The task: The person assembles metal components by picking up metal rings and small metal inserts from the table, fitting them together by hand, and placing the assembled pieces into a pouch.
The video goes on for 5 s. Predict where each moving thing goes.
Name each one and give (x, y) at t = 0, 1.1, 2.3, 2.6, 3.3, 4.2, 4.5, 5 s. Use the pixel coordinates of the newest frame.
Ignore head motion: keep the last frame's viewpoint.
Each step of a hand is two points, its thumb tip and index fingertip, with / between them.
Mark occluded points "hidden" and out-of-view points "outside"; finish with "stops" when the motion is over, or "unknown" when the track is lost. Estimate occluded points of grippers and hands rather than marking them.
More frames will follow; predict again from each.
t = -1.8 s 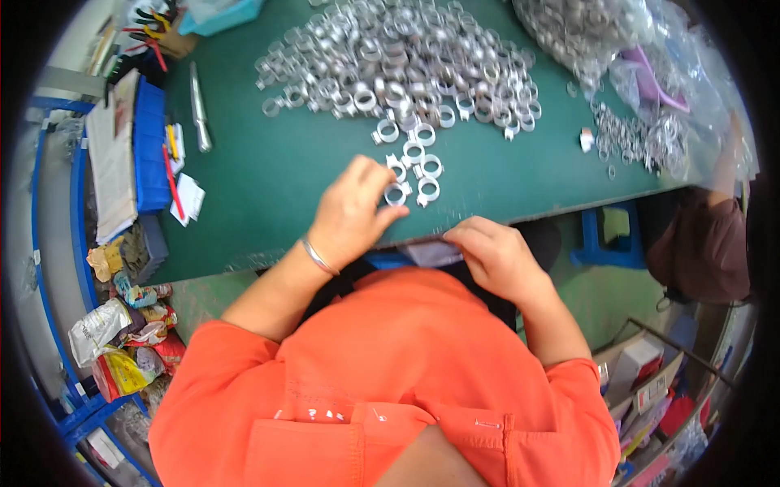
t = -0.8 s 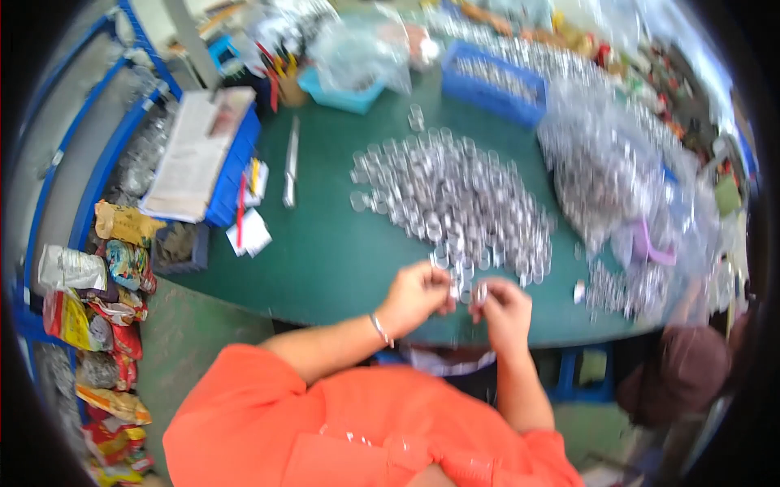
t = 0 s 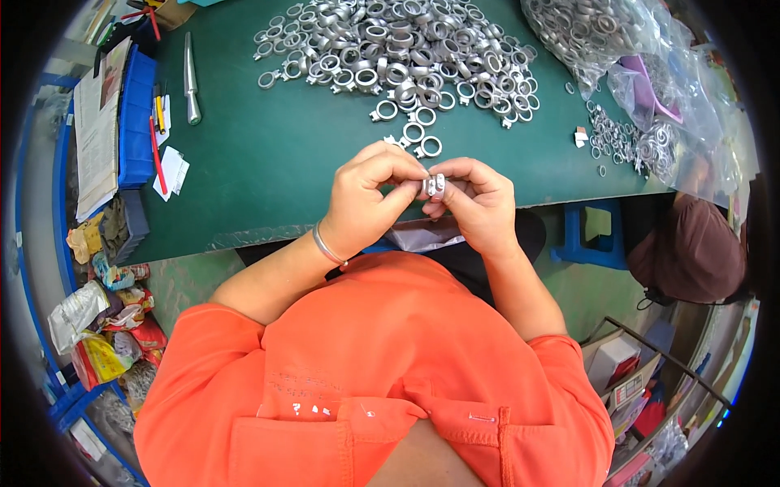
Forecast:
silver metal ring: (396, 144) (412, 168) (407, 181) (426, 193) hidden hidden hidden hidden
silver metal ring: (430, 146) (433, 168) (463, 237) hidden hidden hidden hidden hidden
silver metal ring: hidden hidden hidden hidden hidden (544, 133) (502, 161) (482, 206)
silver metal ring: hidden hidden hidden hidden hidden (443, 171) (443, 172) (446, 194)
left hand: (412, 181)/(421, 176) (401, 182)/(401, 175) (406, 193)/(406, 177) (418, 196)/(419, 186) (398, 118)/(387, 70) (420, 177)/(421, 112) (440, 188)/(453, 162) (443, 206)/(443, 177)
right hand: (438, 182)/(429, 171) (441, 170)/(440, 159) (476, 242)/(467, 244) (437, 216)/(443, 191) (508, 45)/(508, 21) (547, 131)/(544, 122) (509, 166)/(512, 156) (484, 203)/(477, 184)

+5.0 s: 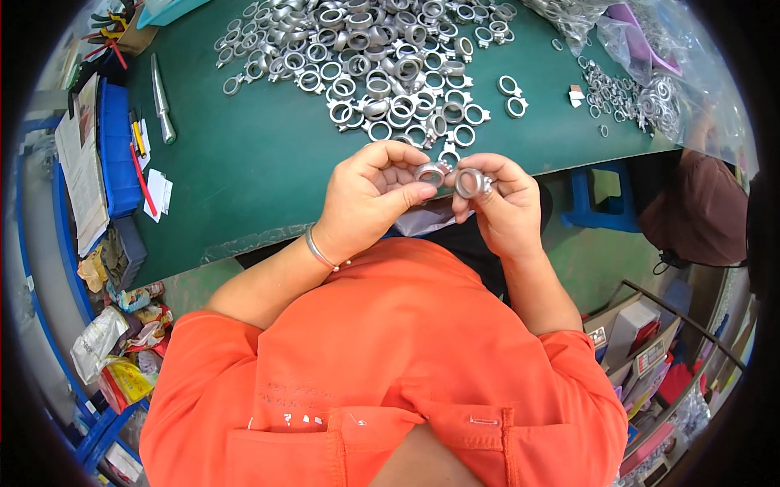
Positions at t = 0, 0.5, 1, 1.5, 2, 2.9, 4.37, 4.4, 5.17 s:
silver metal ring: (430, 175) (435, 191) (446, 209) hidden hidden hidden hidden hidden hidden
silver metal ring: hidden hidden (397, 166) (409, 152) (422, 173) hidden hidden hidden hidden
silver metal ring: (448, 159) (448, 159) (448, 159) (451, 159) (449, 182) hidden hidden hidden hidden
silver metal ring: hidden hidden hidden hidden (412, 135) (409, 171) hidden hidden hidden
silver metal ring: hidden hidden hidden hidden hidden hidden (402, 166) (402, 166) (418, 191)
silver metal ring: (474, 114) (474, 114) (474, 114) (474, 114) (474, 114) (474, 114) (474, 114) (470, 114) (452, 182)
left hand: (428, 189)/(424, 158) (424, 204)/(422, 186) (392, 181)/(386, 172) (406, 150)/(403, 134) (409, 181)/(412, 163) (396, 176)/(405, 158) (396, 182)/(395, 145) (397, 180)/(397, 144) (414, 206)/(408, 193)
right hand: (473, 181)/(463, 161) (471, 204)/(466, 200) (455, 221)/(460, 206) (447, 167)/(459, 150) (459, 198)/(472, 164) (464, 160)/(468, 150) (475, 159)/(479, 142) (475, 141)/(481, 125) (458, 174)/(445, 163)

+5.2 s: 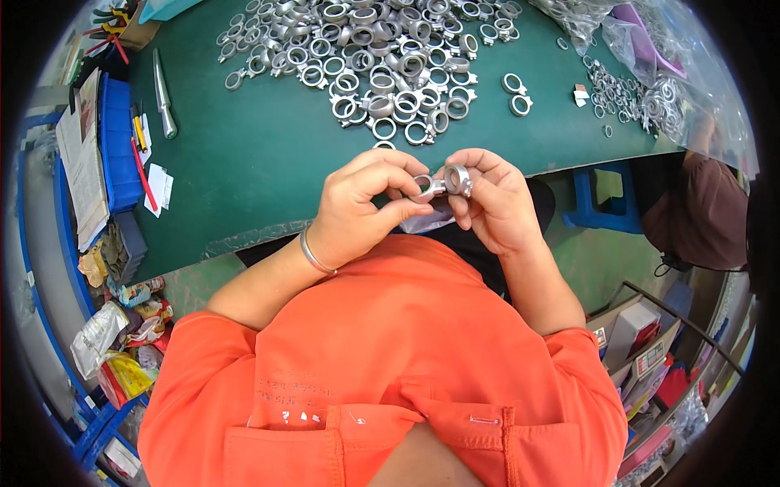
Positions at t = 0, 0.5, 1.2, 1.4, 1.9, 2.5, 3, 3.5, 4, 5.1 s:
silver metal ring: (416, 133) (417, 133) (427, 158) (438, 187) hidden hidden hidden hidden hidden hidden
silver metal ring: (439, 122) (438, 122) (453, 155) (456, 184) hidden hidden hidden hidden hidden hidden
silver metal ring: hidden hidden (407, 106) (407, 106) (410, 103) (440, 167) (445, 203) hidden hidden hidden
silver metal ring: (457, 108) (457, 108) (457, 108) (457, 108) (457, 107) (467, 156) (462, 209) hidden hidden hidden
silver metal ring: hidden hidden hidden hidden hidden (459, 96) (459, 96) (465, 121) (475, 156) hidden
silver metal ring: (520, 105) (520, 105) (520, 105) (520, 105) (520, 105) (520, 105) (520, 105) (495, 129) (502, 164) hidden
silver metal ring: (513, 83) (513, 83) (513, 83) (513, 83) (513, 83) (513, 83) (513, 83) (513, 83) (513, 83) (477, 152)
left hand: (419, 203)/(413, 190) (414, 154)/(418, 138) (414, 173)/(419, 164) (424, 199)/(420, 185) (415, 114)/(410, 88) (428, 182)/(437, 152) (434, 215)/(449, 197) (448, 130)/(451, 121) (452, 165)/(455, 152) (437, 169)/(432, 142)
right hand: (463, 171)/(450, 161) (462, 152)/(450, 140) (468, 149)/(459, 142) (471, 194)/(468, 179) (457, 112)/(461, 92) (462, 154)/(449, 144) (483, 202)/(468, 195) (489, 142)/(501, 137) (490, 160)/(479, 140) (479, 167)/(489, 149)

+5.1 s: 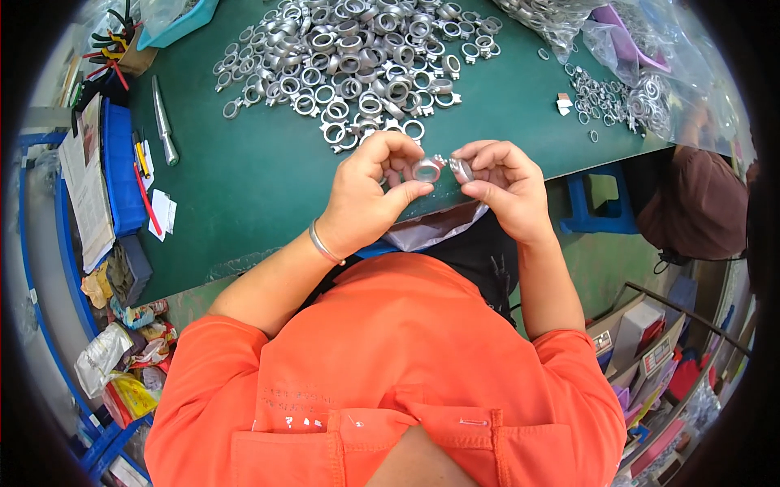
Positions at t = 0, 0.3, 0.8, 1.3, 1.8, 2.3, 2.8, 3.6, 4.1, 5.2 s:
silver metal ring: (461, 170) (452, 180) (453, 227) hidden hidden hidden hidden hidden hidden hidden
silver metal ring: (428, 170) (428, 180) (444, 229) hidden hidden hidden hidden hidden hidden hidden
silver metal ring: hidden hidden hidden hidden (465, 139) (465, 165) (464, 177) (441, 237) hidden hidden
silver metal ring: (413, 130) (413, 130) (413, 130) (416, 139) (426, 185) (417, 181) (408, 178) hidden hidden hidden
silver metal ring: hidden hidden hidden hidden hidden (419, 155) (419, 155) (419, 155) (420, 158) (414, 231)
silver metal ring: hidden hidden hidden hidden (448, 122) (448, 122) (448, 122) (448, 122) (447, 124) (434, 228)
left hand: (426, 188)/(419, 163) (425, 200)/(418, 166) (422, 241)/(436, 242) (408, 149)/(412, 141) (424, 184)/(432, 171) (407, 195)/(414, 177) (405, 192)/(410, 167) (403, 175)/(403, 168) (415, 172)/(419, 146) (412, 228)/(423, 213)
right hand: (466, 184)/(474, 166) (469, 189)/(459, 163) (455, 227)/(441, 215) (448, 103)/(449, 84) (463, 142)/(465, 127) (465, 164)/(455, 146) (462, 171)/(453, 159) (452, 231)/(445, 226) (442, 140)/(453, 129) (469, 222)/(454, 227)

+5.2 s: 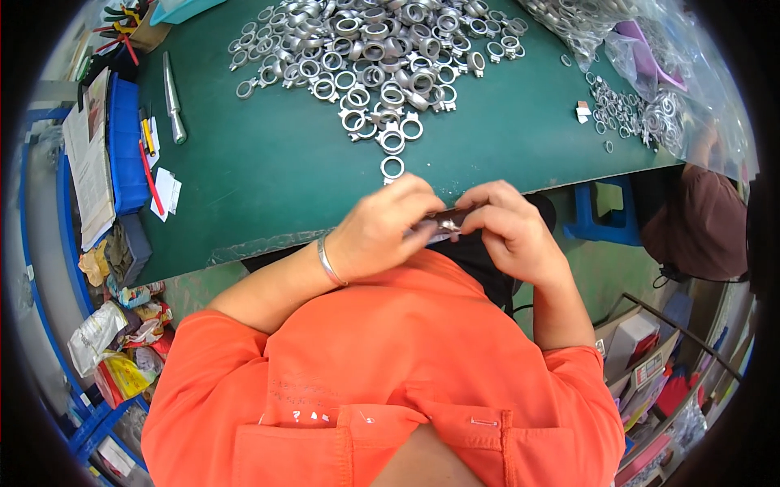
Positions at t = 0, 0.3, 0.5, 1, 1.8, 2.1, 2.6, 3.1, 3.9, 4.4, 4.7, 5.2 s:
silver metal ring: (392, 168) (395, 168) (404, 173) (406, 190) hidden hidden hidden hidden hidden hidden hidden hidden
silver metal ring: (411, 128) (412, 128) (436, 153) (458, 185) hidden hidden hidden hidden hidden hidden hidden hidden
silver metal ring: hidden hidden hidden hidden (358, 120) (385, 140) (382, 143) (396, 152) (434, 220) hidden hidden hidden
silver metal ring: hidden hidden hidden hidden hidden hidden (423, 129) (472, 130) (451, 218) hidden hidden hidden
silver metal ring: hidden hidden hidden hidden hidden hidden hidden (408, 141) (408, 141) (411, 142) (407, 158) (419, 182)
silver metal ring: hidden hidden hidden hidden hidden hidden hidden (429, 145) (429, 145) (430, 145) (440, 153) (437, 189)
left hand: (427, 223)/(439, 209) (399, 180)/(390, 170) (400, 190)/(392, 182) (406, 179)/(410, 167) (383, 170)/(373, 135) (396, 151)/(392, 124) (390, 155)/(378, 125) (403, 166)/(394, 144) (378, 152)/(376, 150) (410, 149)/(404, 139) (407, 178)/(404, 167) (414, 196)/(398, 164)
right hand: (483, 222)/(469, 226) (424, 151)/(422, 136) (435, 173)/(441, 158) (461, 181)/(447, 163) (468, 249)/(457, 236) (446, 132)/(444, 117) (418, 128)/(428, 118) (480, 133)/(481, 119) (438, 209)/(428, 197) (440, 172)/(442, 157) (442, 154)/(439, 148) (438, 182)/(422, 163)

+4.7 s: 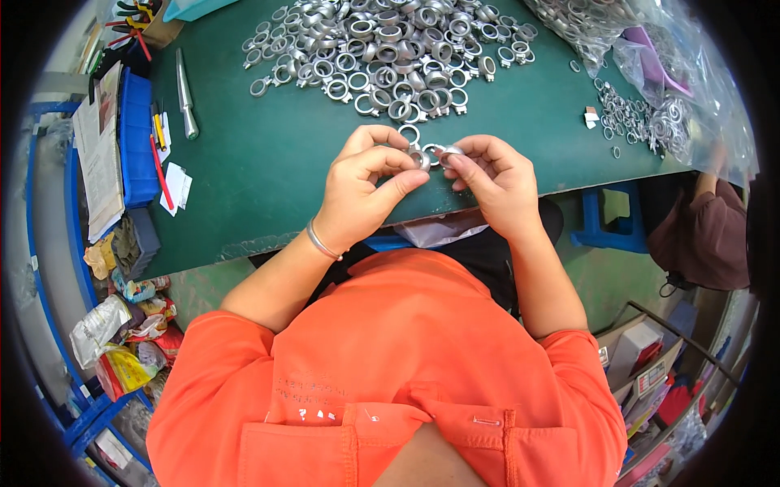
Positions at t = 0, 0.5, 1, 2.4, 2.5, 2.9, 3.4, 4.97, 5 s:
silver metal ring: (418, 159) (430, 183) hidden hidden hidden hidden hidden hidden hidden
silver metal ring: (450, 155) (446, 190) hidden hidden hidden hidden hidden hidden hidden
left hand: (417, 179)/(415, 168) (423, 197)/(409, 165) (390, 145)/(402, 138) (399, 128)/(390, 95) (407, 117)/(393, 80) (422, 173)/(416, 142) (427, 180)/(425, 165) stops
right hand: (452, 156)/(449, 150) (448, 184)/(432, 164) (478, 235)/(468, 219) (477, 158)/(470, 141) (452, 109)/(447, 85) (455, 147)/(447, 121) (471, 138)/(466, 127) (465, 159)/(460, 144) (464, 160)/(461, 145)

